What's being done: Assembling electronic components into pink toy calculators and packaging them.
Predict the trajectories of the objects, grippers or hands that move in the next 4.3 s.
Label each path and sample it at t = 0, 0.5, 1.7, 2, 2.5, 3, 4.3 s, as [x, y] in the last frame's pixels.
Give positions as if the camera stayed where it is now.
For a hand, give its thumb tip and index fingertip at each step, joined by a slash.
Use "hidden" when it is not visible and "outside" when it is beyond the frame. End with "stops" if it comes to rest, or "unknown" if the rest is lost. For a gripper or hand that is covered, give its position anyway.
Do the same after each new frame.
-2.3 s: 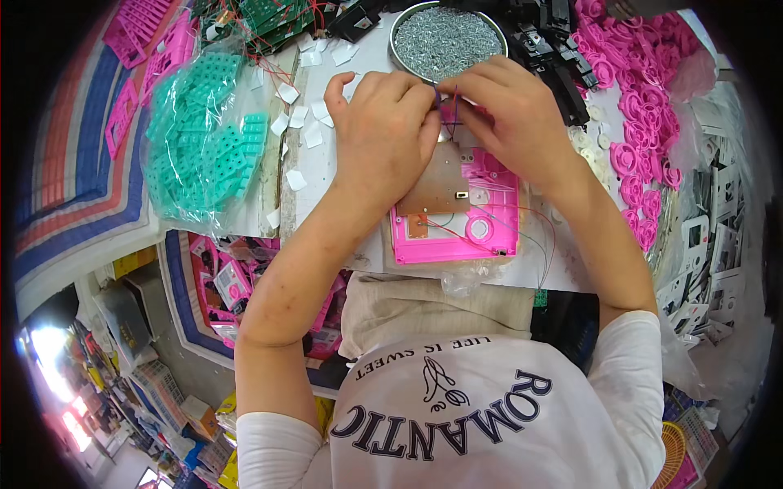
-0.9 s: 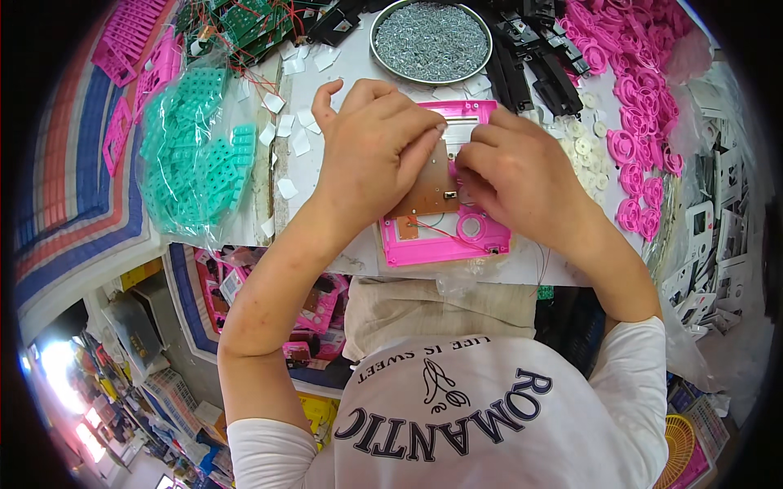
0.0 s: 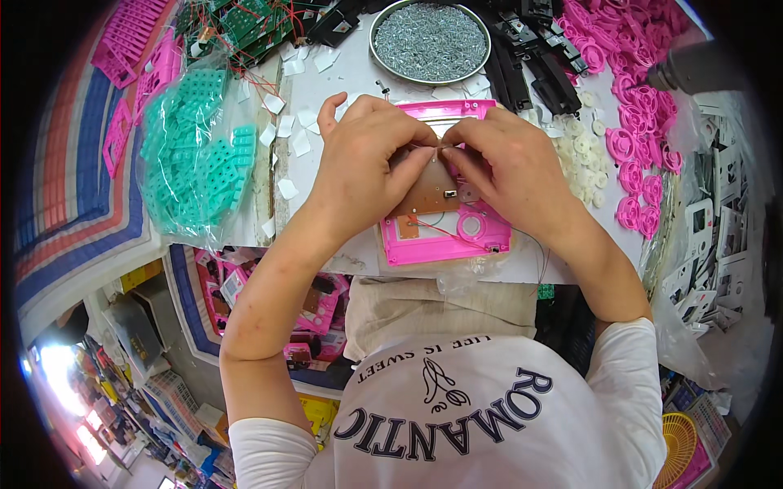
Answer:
left hand: [423, 152]/[424, 147] [438, 147]/[439, 139] [447, 135]/[443, 126] [453, 130]/[454, 118] [449, 130]/[454, 116] [452, 124]/[461, 110] [420, 122]/[418, 116]
right hand: [451, 153]/[460, 144] [473, 192]/[475, 183] [480, 159]/[482, 152] [471, 150]/[474, 139] [479, 174]/[470, 156] [472, 175]/[461, 149] [438, 114]/[429, 101]

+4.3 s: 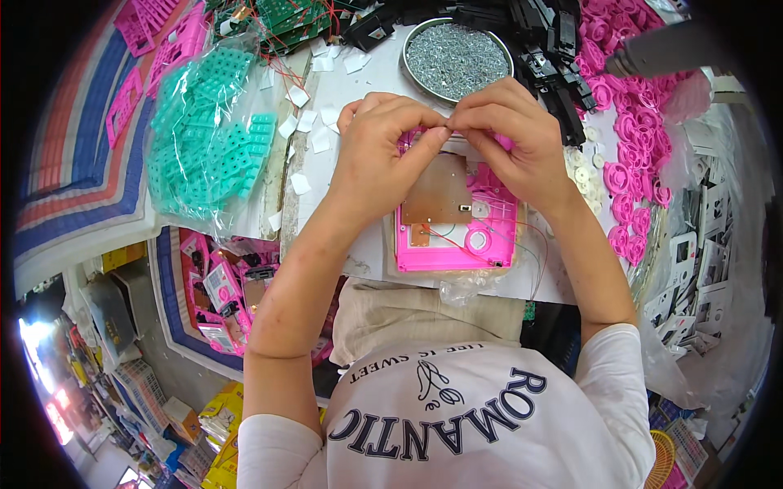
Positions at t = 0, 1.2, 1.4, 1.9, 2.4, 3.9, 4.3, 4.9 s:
black plastic feeder module: hidden hidden [513, 9] [456, 191] [457, 189] [466, 193] stops
left hand: [443, 137]/[441, 130] [435, 158]/[436, 153] [427, 151]/[427, 147] [433, 158]/[441, 150] [424, 159]/[428, 151] [436, 169]/[435, 161] [438, 169]/[436, 161] [435, 176]/[440, 167]
right hand: [461, 131]/[457, 118] [524, 22]/outside [542, 20]/[544, 8] [484, 220]/[478, 139] [483, 217]/[483, 168] [495, 211]/[484, 163] [493, 211]/[481, 165] [492, 210]/[465, 167]

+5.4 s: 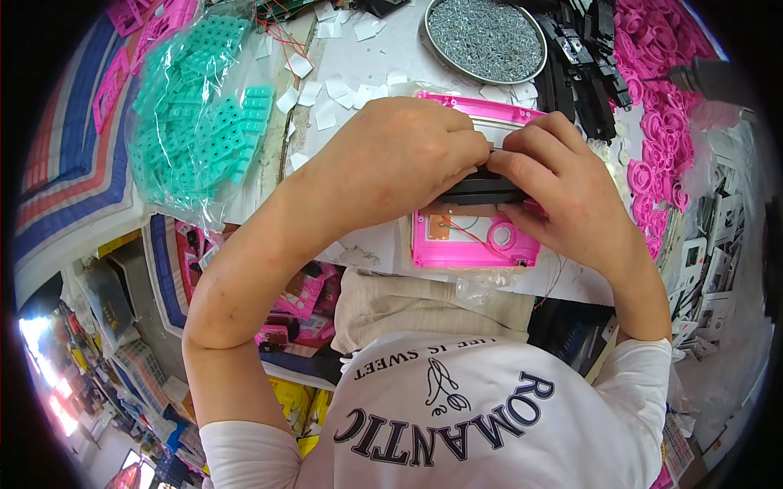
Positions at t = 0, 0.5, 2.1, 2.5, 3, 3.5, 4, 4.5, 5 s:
gray electric screwdriver: hidden hidden [682, 56] [714, 257] [709, 243] [678, 232] [679, 231] [702, 210] [707, 226]
left hand: [459, 170]/[466, 158] [470, 173]/[475, 160] [509, 42]/[490, 35] [498, 204]/[501, 189] [486, 198]/[479, 152] [472, 213]/[471, 166] [477, 217]/[469, 167] [476, 180]/[484, 153] [482, 195]/[481, 157]

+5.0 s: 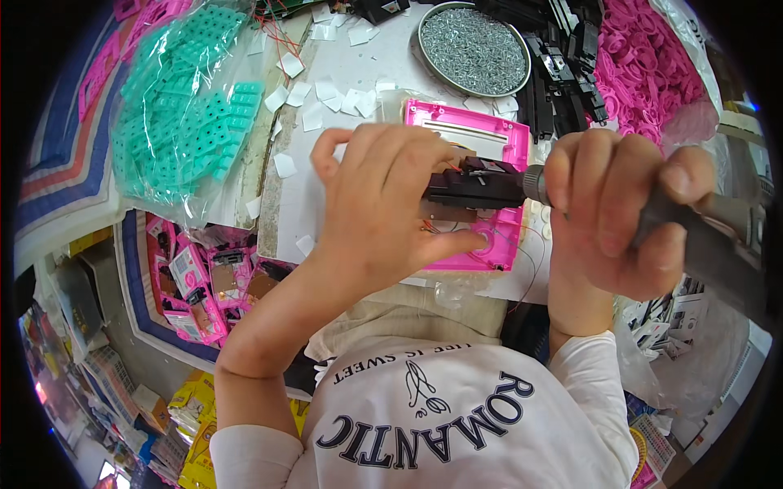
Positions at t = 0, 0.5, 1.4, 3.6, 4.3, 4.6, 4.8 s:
black plastic feeder module: [469, 186] [465, 188] [467, 189] [471, 126] [479, 128] stops
gray electric screwdriver: [679, 226] [654, 242] [636, 307] [702, 101] [690, 105] [702, 220] [702, 225]
left hand: [463, 201]/[466, 163] [453, 216]/[451, 170] [458, 224]/[454, 176] [438, 164]/[436, 128] [486, 65]/[474, 59] [493, 173]/[498, 168] [497, 178]/[497, 174]
right hand: [673, 276]/[684, 183] [594, 277]/[602, 173] [535, 324]/[561, 247] [485, 149]/[483, 115] [709, 107]/[648, 6] [728, 246]/[722, 183] [730, 259]/[721, 190]

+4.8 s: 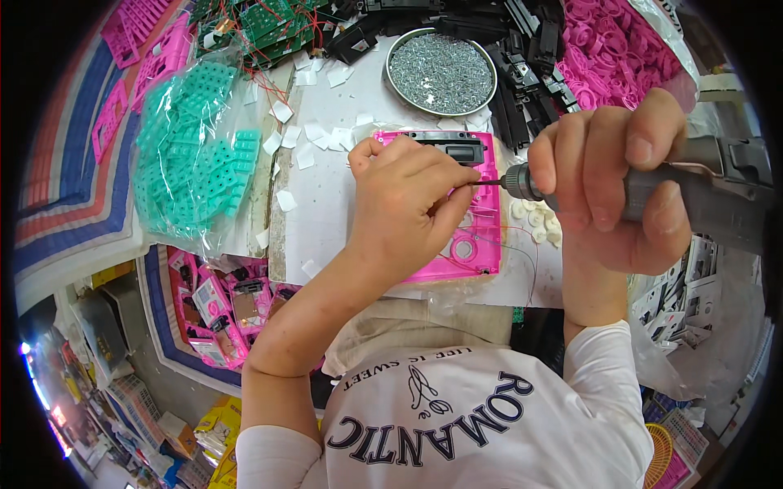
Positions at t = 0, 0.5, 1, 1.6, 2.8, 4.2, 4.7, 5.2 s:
pink toy housing with brown circuit board: [442, 209] [442, 209] [441, 211] [253, 354] hidden hidden hidden hidden
black plastic feeder module: [440, 149] [451, 148] [454, 152] [237, 335] hidden hidden hidden hidden
gray electric screwdriver: [661, 196] [640, 107] [581, 64] hidden [664, 102] stops
pink plastic ring wheel: hidden hidden hidden [604, 183] [460, 215] [457, 222] stops
pink panel with keypad holes: hidden hidden hidden hidden hidden hidden [393, 192] [328, 203]
left hand: [467, 191]/[466, 187] [452, 167]/[450, 142] [449, 167]/[452, 134] [229, 359]/[217, 338] [442, 281]/[447, 237] unknown
right hand: [680, 221]/[645, 149] [590, 99]/[572, 73] [506, 94]/[498, 80] [605, 187]/[611, 161] [470, 210]/[472, 195] [472, 267]/[472, 233] [472, 256]/[467, 185] [691, 224]/[698, 218]

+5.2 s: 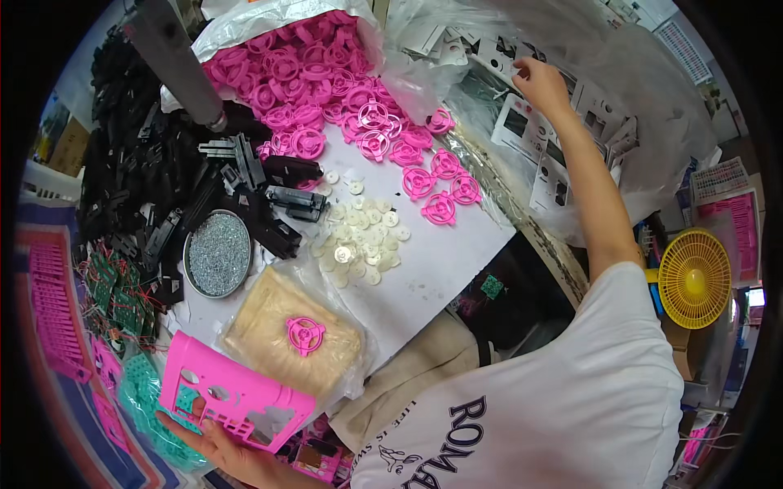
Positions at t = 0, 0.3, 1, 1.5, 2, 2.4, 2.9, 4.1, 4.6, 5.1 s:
pink panel with keypad holes: [236, 394] [232, 389] [273, 377] [267, 382] [236, 373] [241, 364] [246, 367] [232, 378] [239, 374] [242, 367]
white printed faceplate: [502, 61] [490, 61] [329, 423] [266, 402] [241, 391] [245, 390] [248, 397] [241, 396] [247, 389] [247, 383]
left hand: [199, 420]/[165, 404] [203, 427]/[181, 405] [203, 445]/[246, 362] [249, 424]/[234, 386] [272, 387]/[186, 393] [274, 393]/[194, 392] [280, 398]/[202, 396] [194, 416]/[206, 397] [188, 407]/[207, 391] [227, 416]/[245, 406]
right hand: [509, 79]/[511, 67] [508, 69]/[509, 61] [357, 386]/[317, 378] [269, 398]/[220, 329] [267, 398]/[238, 351] [264, 389]/[242, 343] [269, 397]/[243, 352] [306, 390]/[274, 369] [316, 383]/[287, 362] [316, 375]/[287, 354]

